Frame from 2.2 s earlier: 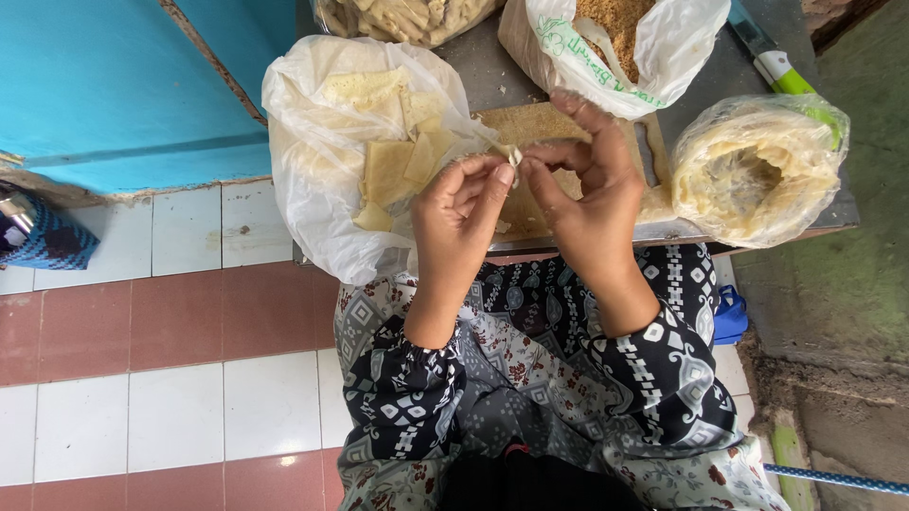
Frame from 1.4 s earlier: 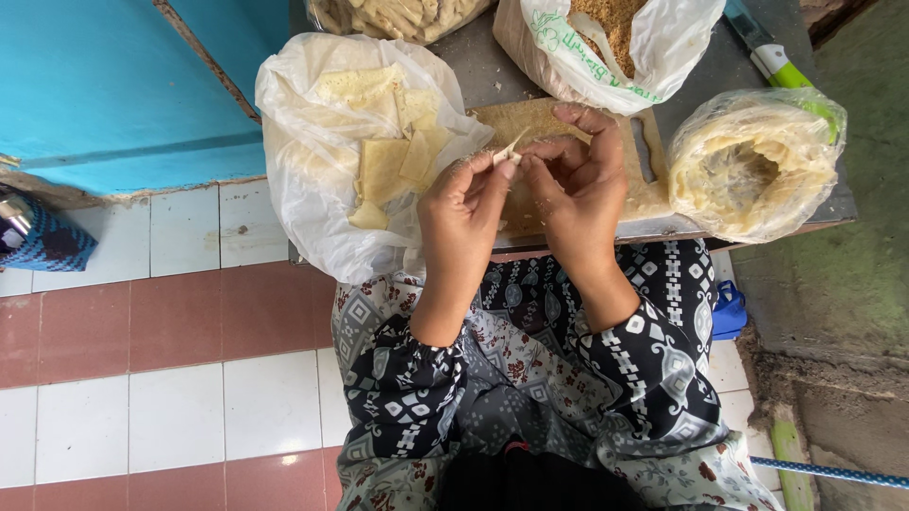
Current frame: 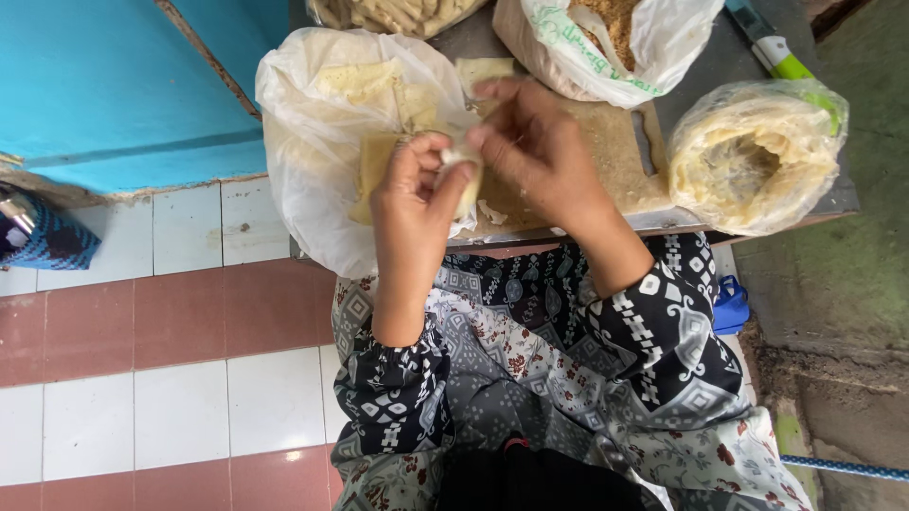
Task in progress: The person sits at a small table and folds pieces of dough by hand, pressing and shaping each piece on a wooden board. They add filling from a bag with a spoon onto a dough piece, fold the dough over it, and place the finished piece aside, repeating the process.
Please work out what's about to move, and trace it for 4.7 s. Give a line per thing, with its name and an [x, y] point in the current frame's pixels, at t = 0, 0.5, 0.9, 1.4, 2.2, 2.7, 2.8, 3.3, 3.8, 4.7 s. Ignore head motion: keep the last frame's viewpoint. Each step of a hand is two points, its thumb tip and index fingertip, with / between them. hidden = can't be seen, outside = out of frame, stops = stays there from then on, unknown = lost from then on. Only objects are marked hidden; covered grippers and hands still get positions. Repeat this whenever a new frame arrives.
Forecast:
thin dough wrapper: [460, 159] [528, 165] [543, 186] [544, 183] [532, 192] [538, 192] [534, 195] [546, 189] stops
white plastic spoon: [595, 31] [595, 31] [595, 31] [595, 31] [595, 31] [595, 31] [595, 31] [597, 36] outside [649, 35]
left hand: [463, 171]/[447, 147] [502, 171]/[506, 153] [507, 217]/[522, 204] [518, 195]/[508, 187] [511, 198]/[494, 168] [511, 195]/[498, 177] [510, 196]/[497, 185] [508, 201]/[496, 205] [510, 205]/[501, 206] [509, 201]/[506, 200]
right hand: [483, 137]/[486, 91] [557, 154]/[547, 131] [691, 198]/[672, 173] [716, 180]/[691, 158] [562, 190]/[538, 162] [580, 197]/[540, 155] [577, 202]/[538, 157] [630, 87]/[627, 49] outside [741, 12]/[712, 22]

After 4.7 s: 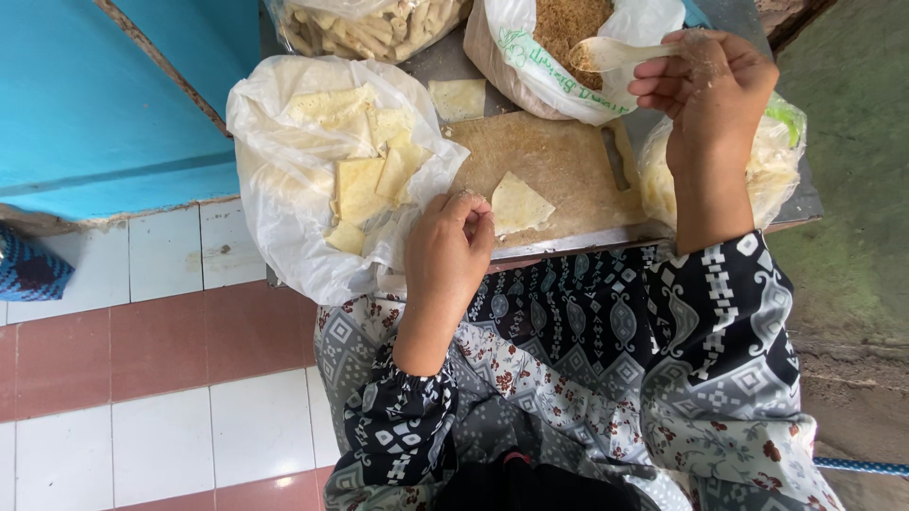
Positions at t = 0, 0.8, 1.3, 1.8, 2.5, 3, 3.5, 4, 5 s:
white plastic spoon: [611, 54] [619, 41] [622, 49] [610, 61] [586, 125] [527, 212] [522, 218] [553, 51] hidden
left hand: [487, 216]/[483, 215] [485, 216]/[481, 216] [487, 213]/[481, 213] [486, 214]/[480, 214] [488, 214]/[483, 210] [485, 208]/[482, 202] [490, 208]/[490, 200] [502, 216]/[499, 202] [504, 218]/[498, 202]
right hand: [696, 32]/[670, 40] [675, 13]/[655, 28] [692, 25]/[669, 37] [669, 32]/[648, 44] [666, 106]/[640, 112] [569, 239]/[568, 225] [561, 283]/[545, 255] [574, 93]/[573, 67] [530, 195]/[535, 175]

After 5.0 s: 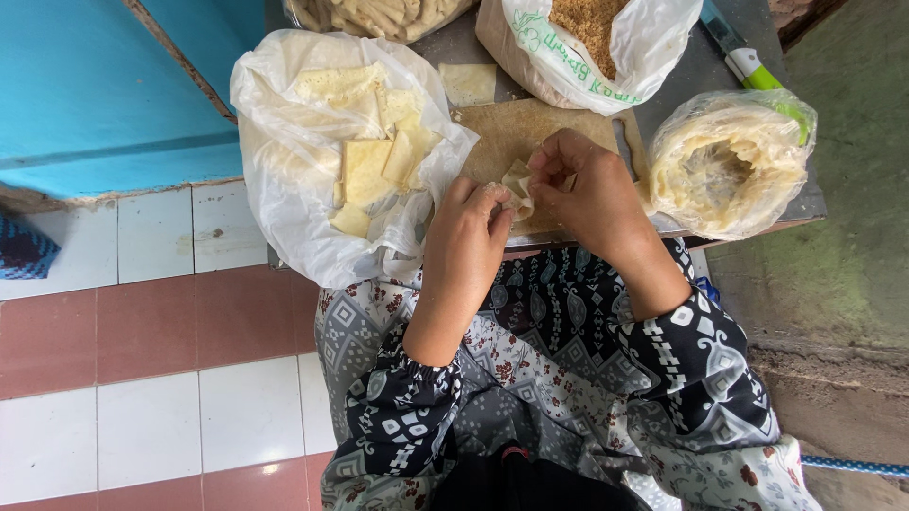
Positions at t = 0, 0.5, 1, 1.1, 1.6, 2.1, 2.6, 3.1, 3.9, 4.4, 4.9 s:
thin dough wrapper: [517, 189] [518, 185] [510, 184] [511, 182] [506, 189] [509, 187] [513, 182] [507, 189] hidden hidden [514, 157]
left hand: [509, 210]/[504, 194] [506, 212]/[511, 200] [504, 213]/[497, 205] [503, 204]/[495, 199] [499, 214]/[493, 202] [501, 195]/[492, 189] [503, 196]/[497, 186] [491, 191]/[486, 165] [490, 196]/[503, 139] [498, 204]/[494, 149] [338, 140]/[289, 94]
right hand: [536, 188]/[541, 169] [551, 232]/[536, 212] [521, 202]/[531, 199] [520, 202]/[527, 196] [516, 200]/[526, 192] [523, 198]/[527, 189] [520, 205]/[520, 187] [513, 196]/[520, 161] [519, 197]/[522, 153] [526, 189]/[548, 119] [519, 166]/[538, 83]

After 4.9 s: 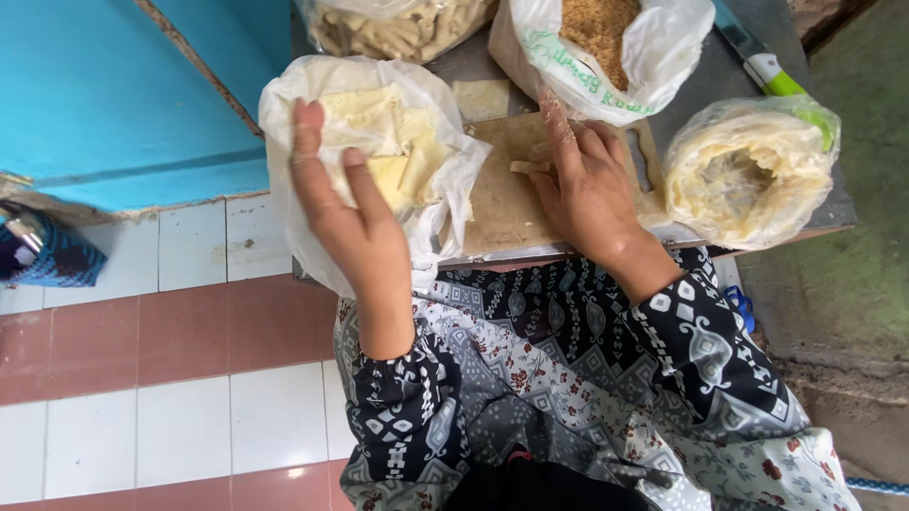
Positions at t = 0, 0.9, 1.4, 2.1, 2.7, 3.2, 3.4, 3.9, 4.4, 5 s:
thin dough wrapper: hidden hidden [439, 148] [486, 165] [501, 193] [534, 219] [540, 206] [535, 205] [532, 204] [525, 208]
left hand: [358, 155]/[312, 113] [392, 184]/[387, 177] [400, 164]/[386, 143] [493, 168]/[472, 140] [479, 175]/[490, 176] [529, 202]/[521, 186] [530, 201]/[518, 172] [514, 204]/[504, 189] [509, 202]/[502, 182] [498, 208]/[487, 191]
right hand: [535, 176]/[553, 95] outside [447, 118]/[450, 56] [500, 140]/[514, 92] [523, 183]/[507, 130] [540, 202]/[529, 152] [548, 189]/[551, 156] [667, 205]/[660, 170] [716, 194]/[697, 185] [551, 208]/[529, 179]

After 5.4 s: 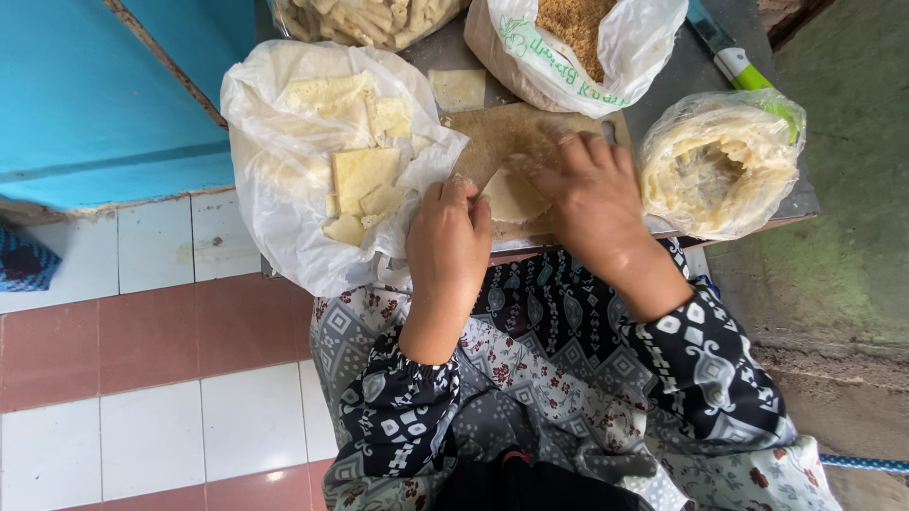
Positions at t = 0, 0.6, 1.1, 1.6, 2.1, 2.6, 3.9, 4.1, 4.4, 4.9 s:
white plastic spoon: hidden hidden hidden [587, 36] [580, 12] [605, 25] [523, 198] [520, 203] [532, 197] [565, 38]
left hand: [483, 197]/[472, 193] [483, 202]/[473, 203] [480, 206]/[470, 209] [480, 205]/[472, 206] [484, 210]/[474, 209] [481, 206]/[474, 204] [485, 197]/[484, 188] [487, 193]/[486, 187] [493, 194]/[491, 187] [494, 206]/[494, 201]
right hand: [550, 194]/[514, 160] [627, 64]/[632, 39] [639, 60]/[659, 19] [641, 42]/[634, 20] outside/[596, 2] [681, 2]/[665, 23] [556, 234]/[567, 222] [546, 249]/[554, 235] [565, 228]/[563, 221] [599, 68]/[594, 39]

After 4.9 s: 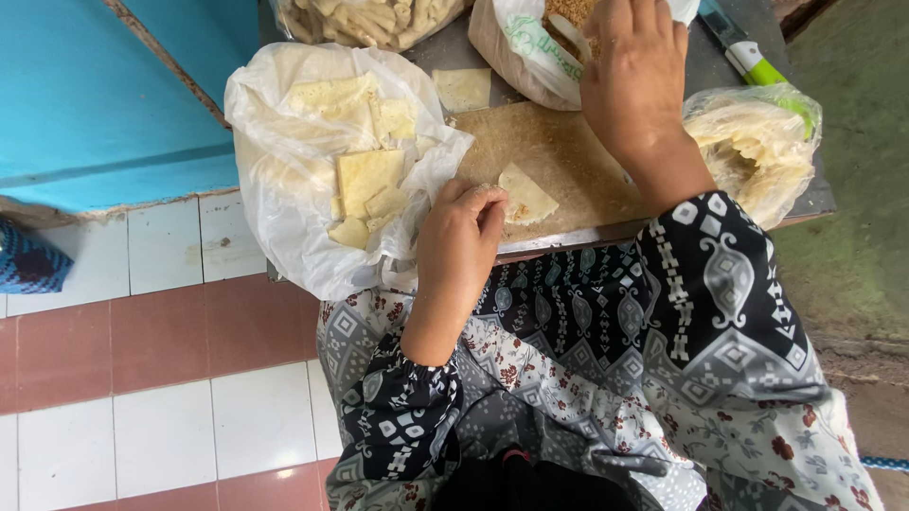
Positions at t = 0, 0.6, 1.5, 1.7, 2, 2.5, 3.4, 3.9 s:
thin dough wrapper: [524, 197] [515, 193] [512, 187] [513, 187] [515, 192] [511, 193] [515, 184] [511, 185]
white plastic spoon: [571, 34] [575, 61] stops
left hand: [500, 206]/[500, 201] [500, 201]/[494, 196] [500, 218]/[500, 200] [504, 215]/[501, 200] [505, 196]/[497, 185] [500, 208]/[500, 186] [507, 203]/[499, 191] [494, 189]/[483, 183]
right hand: [606, 64]/[601, 34] [537, 186]/[546, 143] [525, 215]/[526, 201] [528, 201]/[538, 200] [526, 201]/[531, 194] [519, 208]/[515, 184] [526, 204]/[528, 188] [525, 208]/[521, 191]

